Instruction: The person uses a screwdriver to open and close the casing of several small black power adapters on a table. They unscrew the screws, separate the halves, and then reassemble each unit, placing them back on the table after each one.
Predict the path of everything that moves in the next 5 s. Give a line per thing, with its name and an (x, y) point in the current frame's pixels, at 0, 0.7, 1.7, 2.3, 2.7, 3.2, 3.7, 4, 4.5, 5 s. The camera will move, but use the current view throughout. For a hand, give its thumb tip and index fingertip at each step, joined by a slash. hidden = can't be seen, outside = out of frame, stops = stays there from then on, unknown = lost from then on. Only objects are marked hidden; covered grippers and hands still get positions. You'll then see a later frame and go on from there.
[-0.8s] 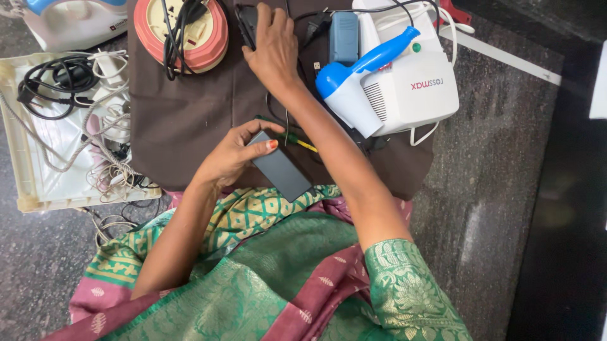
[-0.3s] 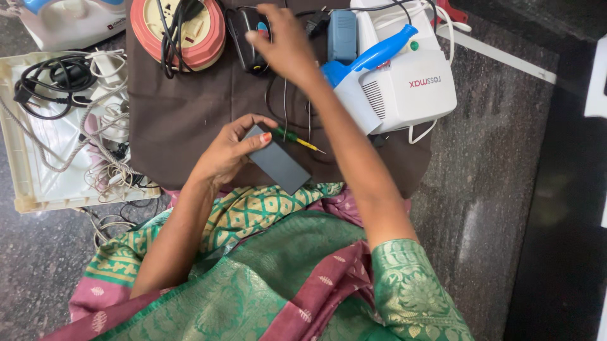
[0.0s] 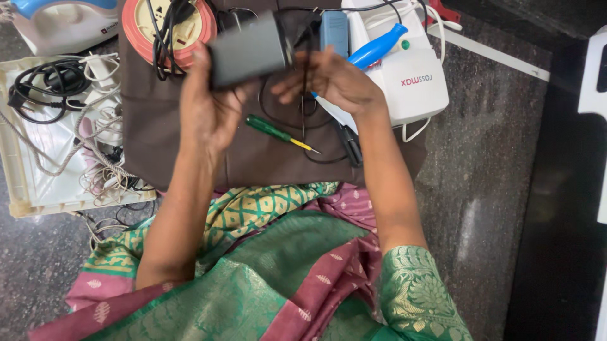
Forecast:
black power adapter with cable: (249, 51) (280, 55) (303, 70) (260, 3) (272, 15) (252, 28) (266, 47) (270, 40) (297, 57) (300, 67)
left hand: (198, 49)/(223, 51) (274, 89)/(266, 38) (301, 90)/(292, 50) outside outside (257, 32)/(238, 6) (267, 51)/(254, 31) (268, 45)/(257, 28) (295, 63)/(287, 37) (297, 75)/(296, 46)
right hand: (323, 54)/(281, 60) (312, 69)/(312, 32) (312, 48)/(303, 32) (278, 87)/(279, 72) (341, 16)/outside unknown

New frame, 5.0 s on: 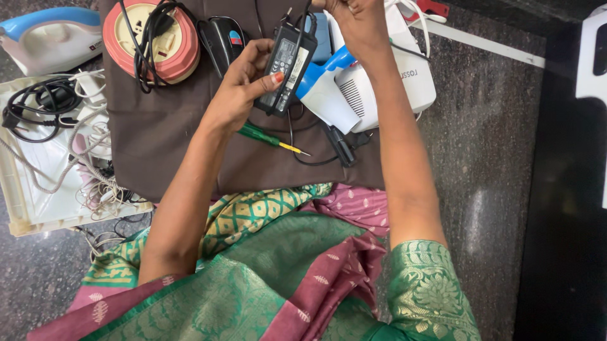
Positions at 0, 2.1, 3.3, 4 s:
black power adapter with cable: (286, 68) (291, 56) (216, 17) (177, 19)
left hand: (283, 77)/(281, 48) (286, 59)/(291, 37) outside outside

